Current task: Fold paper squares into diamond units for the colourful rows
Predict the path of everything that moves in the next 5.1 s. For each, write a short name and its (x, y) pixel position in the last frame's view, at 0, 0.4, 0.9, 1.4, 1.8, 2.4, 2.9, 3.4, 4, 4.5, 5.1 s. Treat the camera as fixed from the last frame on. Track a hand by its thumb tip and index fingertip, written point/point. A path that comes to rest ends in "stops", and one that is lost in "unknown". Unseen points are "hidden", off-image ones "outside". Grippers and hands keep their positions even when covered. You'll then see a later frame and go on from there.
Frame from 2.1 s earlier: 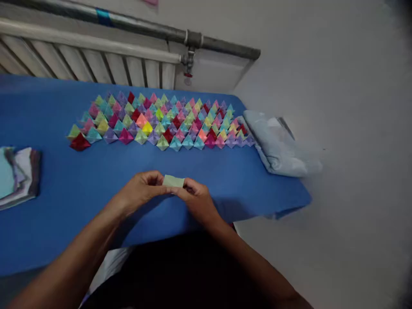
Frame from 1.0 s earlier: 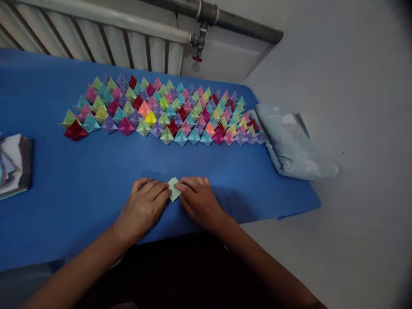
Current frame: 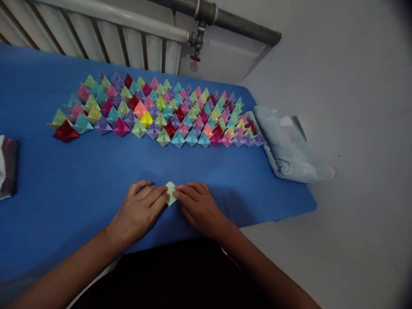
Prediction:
left hand: (162, 199)/(169, 197) (163, 198)/(174, 194) (165, 199)/(174, 193) (168, 195)/(173, 191) (170, 188)/(168, 191) (169, 188)/(166, 191) (168, 191)/(174, 181) (169, 184)/(171, 185) (170, 183)/(168, 186) (164, 200)/(176, 193) (161, 199)/(169, 195)
right hand: (182, 201)/(171, 194) (182, 201)/(170, 193) (180, 195)/(174, 192) (180, 193)/(177, 193) (180, 188)/(177, 193) (178, 190)/(177, 189) (177, 191)/(172, 187) (178, 187)/(175, 189) (177, 187)/(176, 190) (177, 189)/(170, 188) (179, 191)/(172, 188)

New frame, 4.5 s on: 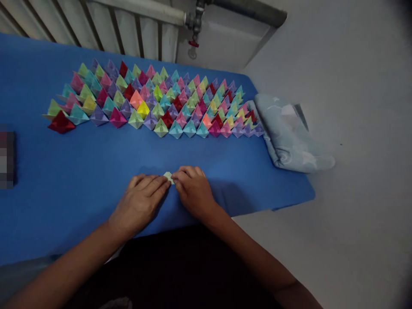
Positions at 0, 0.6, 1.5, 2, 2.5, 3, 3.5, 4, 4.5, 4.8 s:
pale green folded paper: (169, 178) (168, 179) (157, 150) (150, 130) (150, 138) (152, 141) (151, 139) (148, 133) (153, 141) (156, 134)
left hand: (162, 190)/(174, 183) (159, 188)/(168, 185) (165, 176)/(170, 179) (149, 130)/(151, 125) (151, 135)/(151, 136) (152, 137)/(152, 137) (152, 134)/(150, 133) (144, 131)/(145, 128) (154, 144)/(154, 132) (153, 137)/(148, 136)
right hand: (176, 179)/(169, 178) (178, 181)/(170, 179) (186, 176)/(179, 175) (165, 134)/(161, 133) (155, 134)/(155, 135) (156, 136)/(152, 130) (155, 136)/(147, 135) (158, 139)/(145, 135) (154, 133)/(156, 140) (159, 126)/(161, 135)

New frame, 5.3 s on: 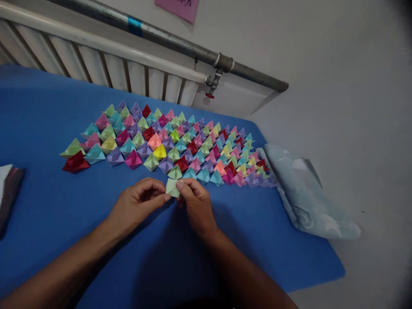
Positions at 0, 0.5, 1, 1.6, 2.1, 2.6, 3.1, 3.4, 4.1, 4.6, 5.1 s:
pale green folded paper: (173, 188) (170, 192) (169, 196) (168, 203) (164, 286) (167, 281) stops
left hand: (171, 196)/(166, 194) (170, 195)/(163, 196) (170, 198)/(159, 191) (172, 207)/(161, 200) (169, 286)/(160, 288) (163, 277)/(160, 278) (161, 298)/(167, 288) (161, 290)/(164, 284) (164, 276)/(153, 283) (158, 294)/(171, 278) (141, 305)/(162, 279)
right hand: (178, 182)/(177, 189) (173, 187)/(172, 196) (172, 188)/(174, 200) (165, 198)/(166, 199) (171, 282)/(164, 266) (177, 279)/(170, 283) (174, 294)/(166, 286) (175, 286)/(170, 281) (173, 272)/(175, 277) (174, 267)/(179, 275) (172, 268)/(179, 275)

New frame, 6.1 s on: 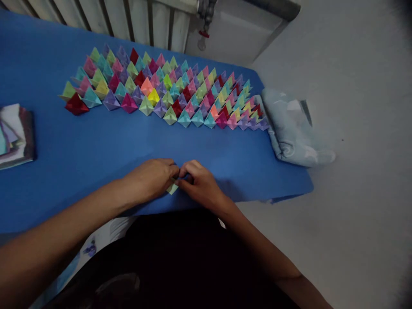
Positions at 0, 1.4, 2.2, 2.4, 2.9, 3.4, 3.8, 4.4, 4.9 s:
pale green folded paper: (173, 187) (175, 174) (174, 172) (174, 172) (175, 172) (173, 172) (172, 171) (173, 171) (176, 171)
left hand: (171, 177)/(173, 180) (172, 176)/(172, 180) (172, 175)/(170, 177) (171, 172)/(168, 179) (171, 173)/(171, 174) (164, 180)/(174, 173) (154, 185)/(171, 177) (154, 186)/(168, 176) (176, 173)/(175, 173)
right hand: (179, 181)/(182, 180) (182, 176)/(175, 177) (179, 173)/(178, 176) (178, 172)/(180, 175) (180, 172)/(180, 174) (178, 171)/(181, 174) (177, 173)/(181, 174) (181, 173)/(181, 174) (179, 171)/(171, 164)

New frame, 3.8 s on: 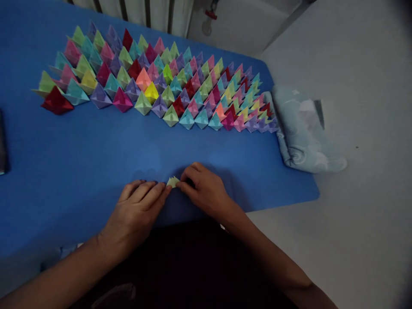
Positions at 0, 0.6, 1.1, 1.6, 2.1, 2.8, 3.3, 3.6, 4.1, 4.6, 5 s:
pale green folded paper: (173, 182) (173, 183) (177, 183) (169, 146) (169, 143) (164, 138) (164, 146) (166, 147) (167, 148) stops
left hand: (152, 201)/(171, 189) (152, 201)/(168, 189) (176, 186)/(175, 184) (168, 139)/(168, 143) (164, 139)/(166, 143) (163, 136)/(160, 133) (164, 142)/(165, 138) (163, 142)/(167, 140) (165, 144)/(169, 140) (164, 143)/(168, 145) (165, 144)/(165, 146)
right hand: (178, 183)/(182, 184) (183, 184)/(183, 185) (180, 182)/(171, 175) (173, 144)/(169, 145) (175, 142)/(173, 146) (177, 145)/(174, 149) (168, 144)/(167, 139) (172, 144)/(165, 142) (170, 141)/(165, 143) (170, 140)/(170, 146) (169, 143)/(167, 147)

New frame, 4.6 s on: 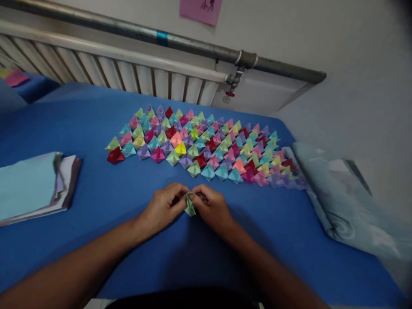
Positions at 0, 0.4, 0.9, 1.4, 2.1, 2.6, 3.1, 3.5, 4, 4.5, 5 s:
pale green folded paper: (190, 204) (188, 204) (184, 195) (189, 193) (188, 196) (188, 208) (188, 201) stops
left hand: (187, 197)/(190, 198) (188, 198)/(187, 198) (181, 191)/(184, 188) (187, 193)/(185, 189) (189, 198)/(188, 186) (190, 207)/(190, 200) (187, 196)/(188, 197) (189, 197)/(189, 197) (187, 196)/(187, 203) (188, 195)/(187, 201) (179, 195)/(180, 197)
right hand: (192, 194)/(191, 199) (191, 196)/(189, 200) (189, 207)/(189, 198) (196, 194)/(197, 191) (197, 198)/(195, 193) (196, 199)/(193, 193) (192, 199)/(191, 192) (194, 198)/(187, 195) (192, 197)/(186, 196) (192, 196)/(191, 202) (201, 202)/(196, 205)

